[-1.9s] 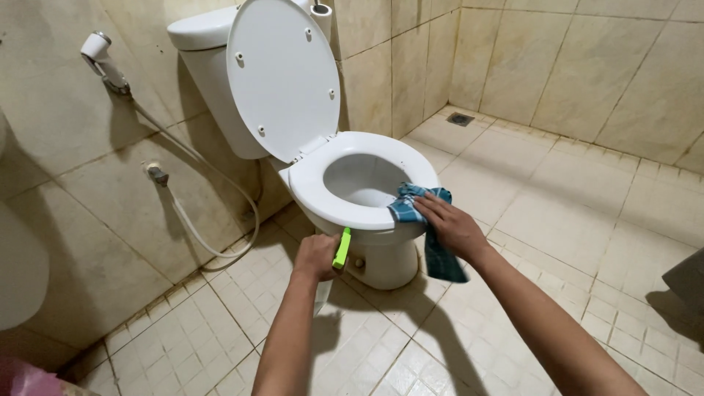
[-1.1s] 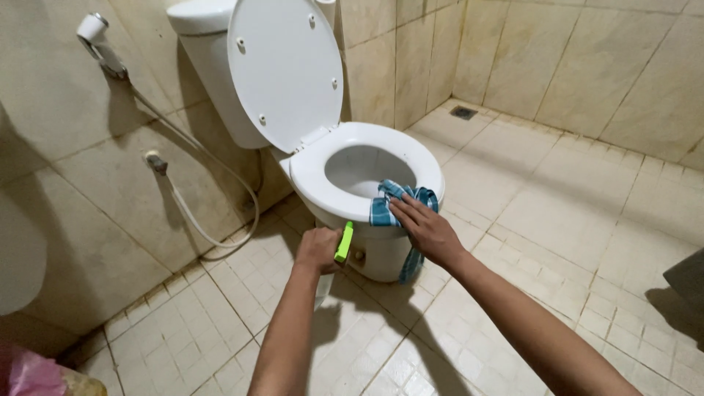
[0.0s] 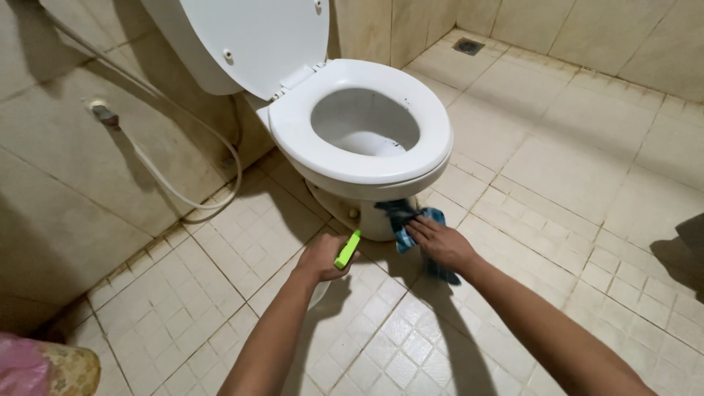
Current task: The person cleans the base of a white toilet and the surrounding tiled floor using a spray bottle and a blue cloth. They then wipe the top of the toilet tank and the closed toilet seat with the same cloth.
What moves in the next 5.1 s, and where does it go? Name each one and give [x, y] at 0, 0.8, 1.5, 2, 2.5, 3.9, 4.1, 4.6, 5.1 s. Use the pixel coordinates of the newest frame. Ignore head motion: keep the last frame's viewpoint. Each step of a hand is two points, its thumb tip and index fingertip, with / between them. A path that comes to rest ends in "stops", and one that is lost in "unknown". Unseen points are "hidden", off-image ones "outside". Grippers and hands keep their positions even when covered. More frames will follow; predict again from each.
clear spray bottle with green trigger: [332, 271] [334, 293] [333, 283] [325, 286] [321, 286] [319, 292] [312, 297] [309, 311] [300, 306]
blue plaid cloth: [419, 231] [428, 261] [418, 250] [415, 248] [427, 242] [395, 263] [378, 275] [453, 262] [388, 272]
left hand: [358, 255]/[350, 249] [342, 299]/[337, 286] [335, 283]/[335, 272] [340, 281]/[338, 270] [344, 280]/[340, 277] [353, 275]/[337, 263] [343, 280]/[329, 266] [347, 307]/[341, 300] [342, 295]/[333, 294]
right hand: [426, 241]/[408, 224] [420, 281]/[422, 259] [424, 268]/[415, 244] [420, 266]/[410, 247] [424, 261]/[423, 242] [390, 285]/[389, 265] [386, 296]/[375, 277] [448, 283]/[448, 263] [393, 295]/[383, 274]

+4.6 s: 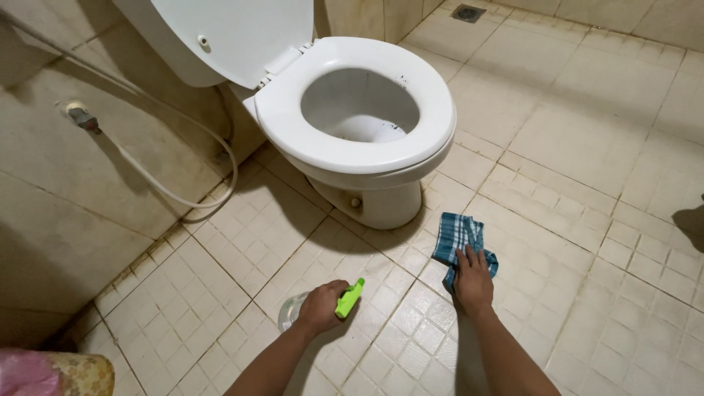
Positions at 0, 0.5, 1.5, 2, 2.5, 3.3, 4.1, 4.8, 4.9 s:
clear spray bottle with green trigger: [317, 307] [307, 302] [282, 306] [281, 306] [261, 319] [281, 338] [284, 340] [261, 344] [261, 343]
blue plaid cloth: [463, 247] [396, 262] [348, 273] [424, 243] [416, 236] [404, 251] [414, 247] [352, 270] [384, 251]
left hand: [355, 301]/[349, 294] [350, 289]/[341, 287] [316, 298]/[314, 287] [316, 296]/[314, 285] [301, 295]/[292, 296] [311, 310]/[290, 323] [316, 318]/[298, 325] [280, 311]/[274, 311] [282, 312]/[275, 308]
right hand: [459, 270]/[458, 249] [403, 286]/[391, 264] [357, 295]/[341, 278] [425, 271]/[421, 246] [408, 265]/[410, 241] [406, 272]/[401, 253] [413, 270]/[410, 250] [368, 291]/[353, 270] [390, 281]/[382, 253]

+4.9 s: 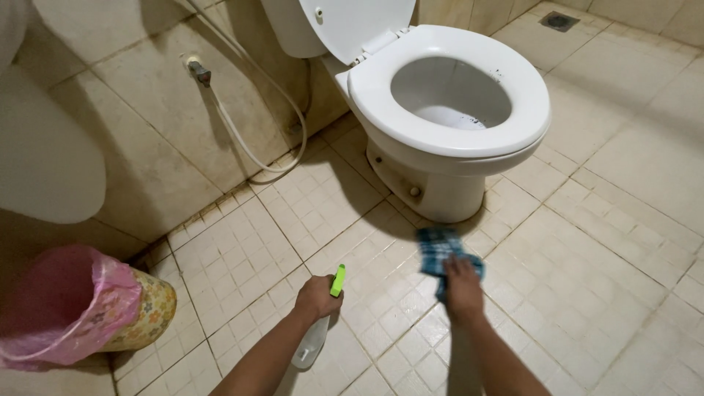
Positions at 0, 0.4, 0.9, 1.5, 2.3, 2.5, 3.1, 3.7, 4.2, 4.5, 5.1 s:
clear spray bottle with green trigger: [318, 319] [309, 313] [310, 286] [312, 282] [301, 291] [300, 291] [308, 280] [303, 282] [308, 273] stops
blue plaid cloth: [448, 257] [471, 250] [446, 262] [408, 265] [384, 282] [393, 277] [467, 255] [403, 266] [429, 260] [392, 275] [465, 255]
left hand: [342, 294]/[334, 289] [323, 275]/[310, 273] [338, 275]/[331, 273] [354, 272]/[341, 271] [333, 284]/[331, 278] [334, 285]/[332, 278] [350, 274]/[340, 267] [337, 273]/[332, 265] [340, 263]/[337, 256] [337, 264]/[331, 258] [337, 260]/[331, 256]
right hand: [448, 289]/[444, 259] [466, 279]/[468, 256] [443, 285]/[435, 263] [416, 287]/[404, 269] [390, 309]/[373, 286] [407, 307]/[390, 279] [467, 280]/[463, 258] [416, 289]/[405, 269] [428, 277]/[423, 263] [391, 293]/[382, 278] [464, 289]/[462, 259]

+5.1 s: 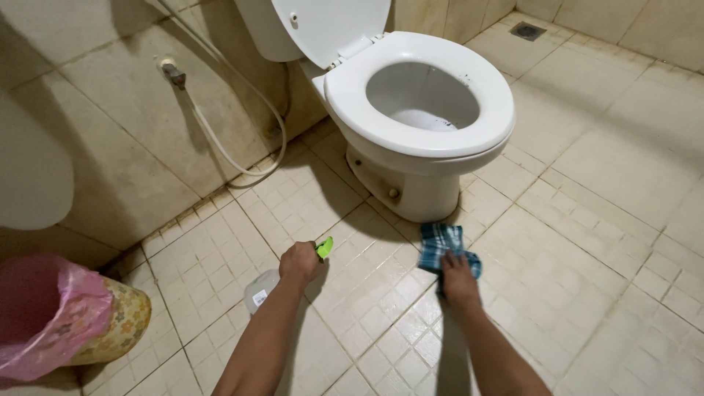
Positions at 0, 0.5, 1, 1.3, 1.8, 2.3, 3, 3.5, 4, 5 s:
clear spray bottle with green trigger: [286, 277] [289, 278] [305, 274] [327, 276] [338, 281] [362, 283] [355, 285] [331, 291] [294, 301] [266, 306]
blue plaid cloth: [445, 252] [380, 278] [481, 254] [424, 267] [473, 265] [471, 275] [537, 283] [438, 277] [420, 262] [366, 269]
left hand: [320, 261]/[314, 258] [322, 266]/[316, 260] [348, 264]/[334, 256] [358, 272]/[355, 263] [370, 279]/[367, 272] [395, 286]/[390, 278] [389, 285]/[381, 280] [366, 283]/[361, 280] [326, 294]/[323, 287] [303, 287]/[296, 287]
right hand: [446, 285]/[443, 256] [384, 303]/[371, 282] [481, 276]/[476, 257] [429, 291]/[418, 266] [459, 285]/[470, 267] [456, 294]/[459, 275] [519, 299]/[526, 285] [430, 297]/[429, 279] [418, 282]/[413, 267] [368, 287]/[362, 272]

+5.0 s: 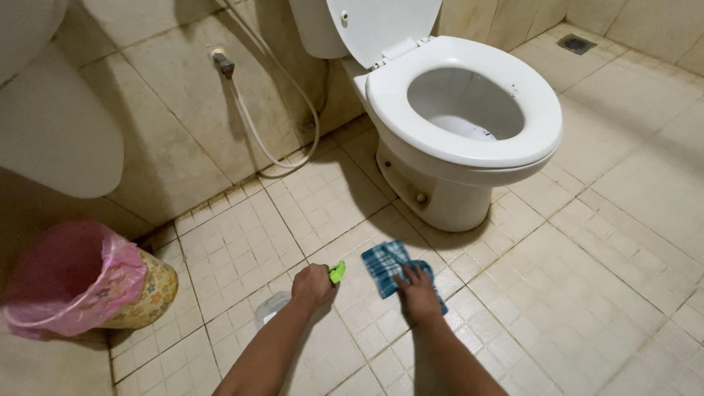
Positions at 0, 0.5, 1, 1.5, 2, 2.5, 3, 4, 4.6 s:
clear spray bottle with green trigger: [297, 296] [308, 282] [294, 288] [286, 319] [297, 334] [306, 335] stops
blue plaid cloth: [397, 272] [390, 280] [378, 271] [379, 266] [369, 285] [411, 260] [375, 284] [419, 267] [376, 289]
left hand: [334, 282]/[327, 281] [334, 266]/[333, 265] [321, 263]/[319, 263] [312, 296]/[311, 296] [325, 313]/[322, 309] [332, 314]/[331, 313] [335, 311]/[332, 304] [334, 313]/[333, 313] [337, 317]/[333, 314]
right hand: [397, 289]/[392, 274] [383, 302]/[376, 286] [375, 281]/[366, 274] [378, 284]/[372, 269] [353, 313]/[353, 294] [411, 277]/[408, 263] [369, 305]/[362, 291] [420, 280]/[413, 269] [367, 309]/[360, 294]

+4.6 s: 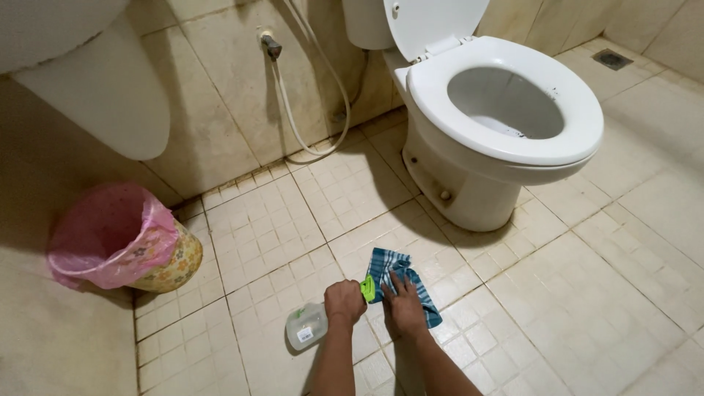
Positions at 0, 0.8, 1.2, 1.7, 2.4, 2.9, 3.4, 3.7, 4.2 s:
blue plaid cloth: [398, 279] [462, 270] [411, 278] [463, 268] [399, 283] [475, 272] [471, 274] [427, 277] [444, 275]
left hand: [358, 302]/[354, 299] [360, 297]/[354, 288] [362, 310]/[361, 303] [361, 304]/[356, 293] [364, 311]/[359, 299] [366, 311]/[362, 297] [366, 308]/[367, 300] [367, 312]/[367, 298] [369, 311]/[364, 288]
right hand: [387, 298]/[382, 283] [450, 285]/[454, 271] [398, 297]/[397, 280] [457, 280]/[460, 268] [387, 305]/[382, 290] [469, 285]/[471, 272] [459, 289]/[464, 273] [413, 290]/[412, 276] [443, 291]/[440, 276]

